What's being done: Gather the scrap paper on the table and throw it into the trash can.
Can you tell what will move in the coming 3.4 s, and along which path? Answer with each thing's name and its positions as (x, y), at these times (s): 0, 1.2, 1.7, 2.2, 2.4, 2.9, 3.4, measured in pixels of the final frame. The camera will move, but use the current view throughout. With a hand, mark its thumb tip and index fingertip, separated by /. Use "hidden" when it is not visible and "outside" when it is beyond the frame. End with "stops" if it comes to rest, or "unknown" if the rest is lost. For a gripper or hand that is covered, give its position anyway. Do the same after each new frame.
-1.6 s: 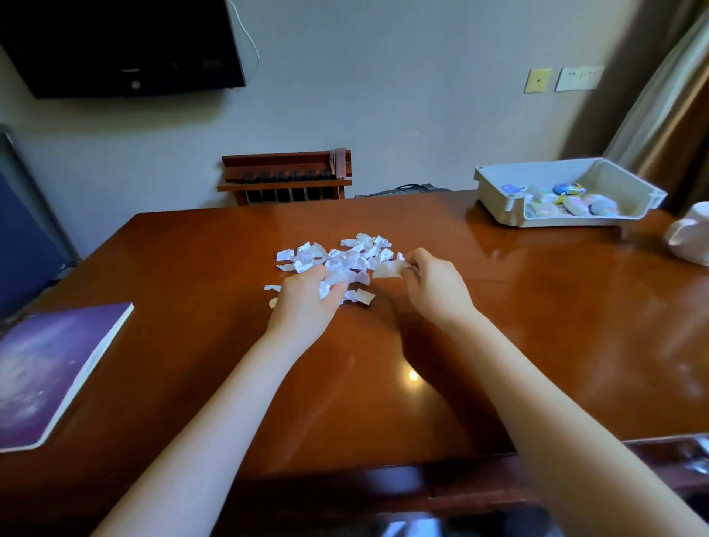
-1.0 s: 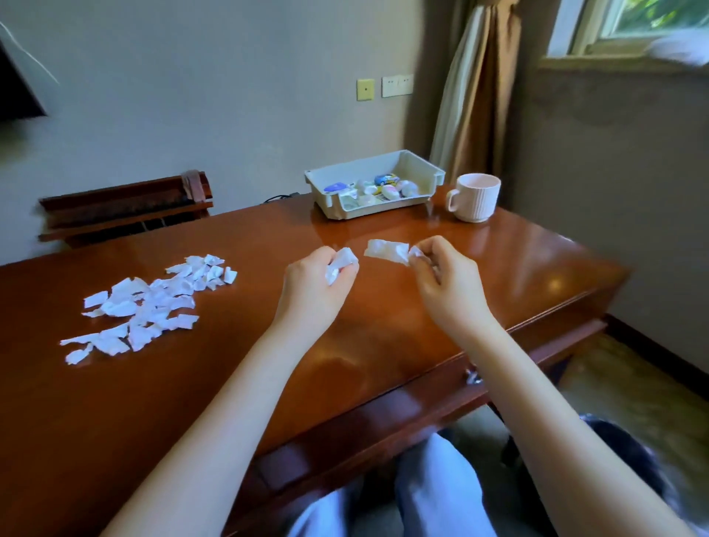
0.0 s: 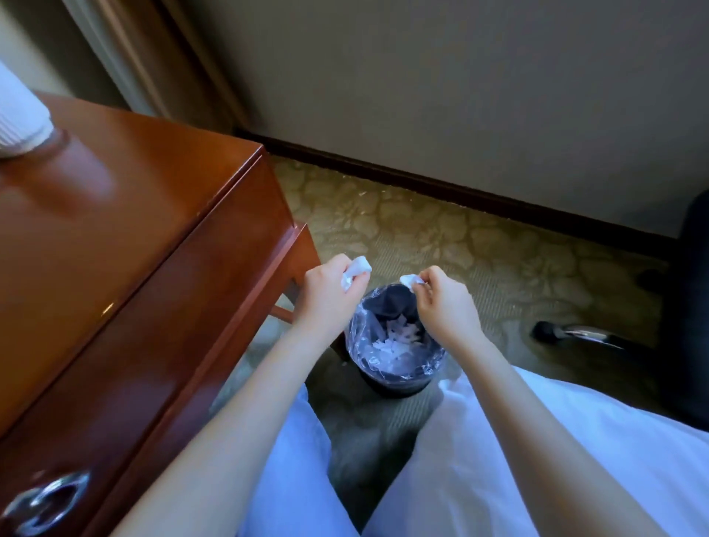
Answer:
bunch of white paper scraps: (356, 271) (400, 290) hidden hidden hidden hidden hidden
left hand: (358, 266)/(345, 284) (398, 289)/(390, 291) (415, 310)/(396, 281) (398, 276)/(385, 240) (386, 262)/(365, 223) (197, 212)/(156, 117) outside
right hand: (419, 278)/(422, 282) (435, 290)/(435, 269) (438, 290)/(438, 269) (431, 276)/(441, 250) (420, 256)/(432, 225) (306, 187)/(319, 119) outside

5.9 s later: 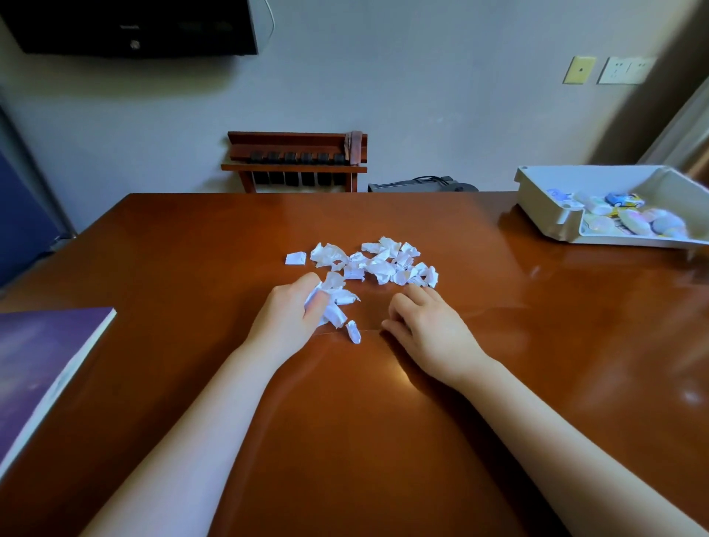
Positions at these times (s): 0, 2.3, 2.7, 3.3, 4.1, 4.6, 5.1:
bunch of white paper scraps: hidden hidden (369, 290) outside outside outside outside
bunch of white paper scraps: hidden (387, 285) (496, 305) outside outside hidden hidden
right hand: (383, 321)/(394, 319) (379, 281)/(382, 291) (460, 279)/(465, 293) outside outside outside outside

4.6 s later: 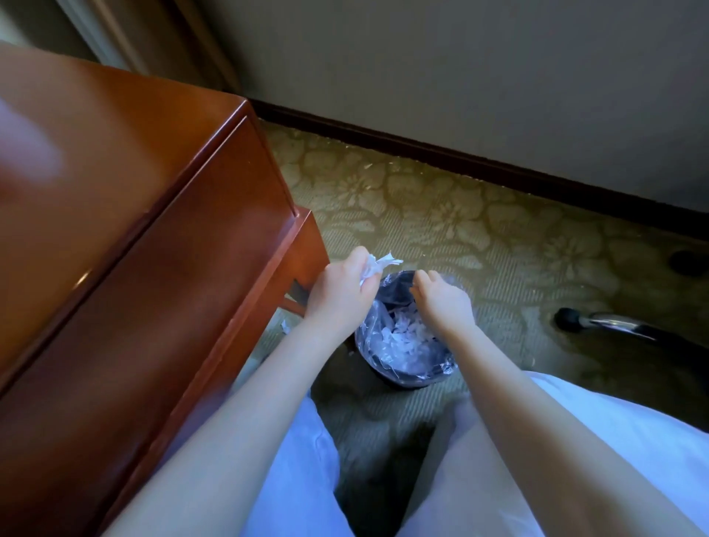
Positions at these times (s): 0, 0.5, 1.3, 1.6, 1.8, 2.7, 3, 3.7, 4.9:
bunch of white paper scraps: (377, 266) (383, 273) (428, 293) hidden hidden hidden hidden hidden hidden
left hand: (374, 266)/(359, 276) (373, 274)/(364, 280) (432, 301)/(413, 282) (419, 306)/(406, 272) (411, 295)/(400, 260) (257, 234)/(206, 94) unknown
right hand: (415, 284)/(422, 285) (418, 294)/(415, 276) (466, 294)/(466, 269) (465, 297)/(466, 272) (463, 291)/(466, 263) (416, 208)/(426, 95) unknown

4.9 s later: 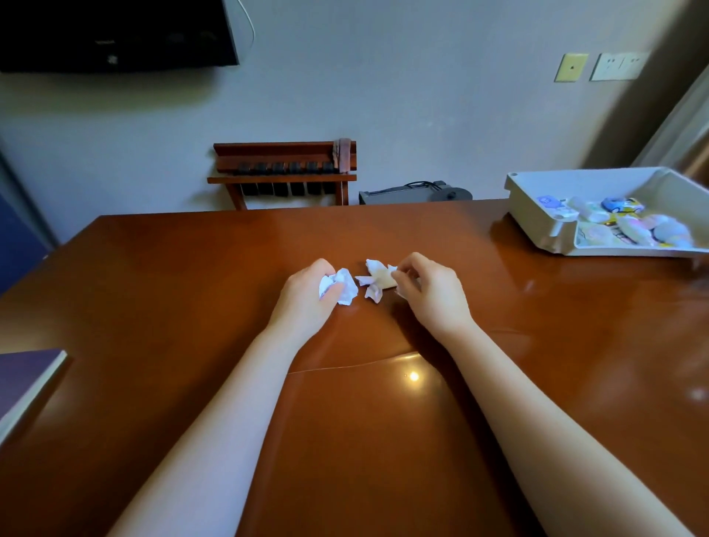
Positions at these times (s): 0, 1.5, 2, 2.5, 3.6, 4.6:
bunch of white paper scraps: (339, 287) (363, 290) (363, 276) (363, 261) hidden outside
bunch of white paper scraps: (380, 278) (428, 252) (445, 253) (452, 254) hidden outside
left hand: (337, 277)/(333, 277) (358, 277)/(359, 261) unknown
right hand: (397, 269)/(400, 274) (416, 249)/(423, 261) (434, 248)/(444, 264) (441, 247)/(453, 265) outside outside

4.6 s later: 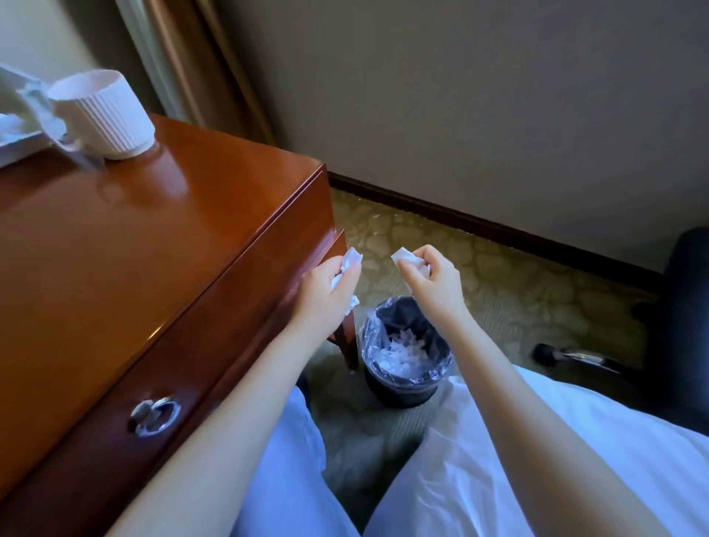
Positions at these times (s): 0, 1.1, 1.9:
bunch of white paper scraps: (348, 269) (384, 277) hidden
left hand: (355, 255)/(343, 289) (387, 274)/(371, 287) (428, 316)/(412, 308)
right hand: (404, 259)/(410, 272) (409, 313)/(406, 301) (449, 304)/(448, 294)

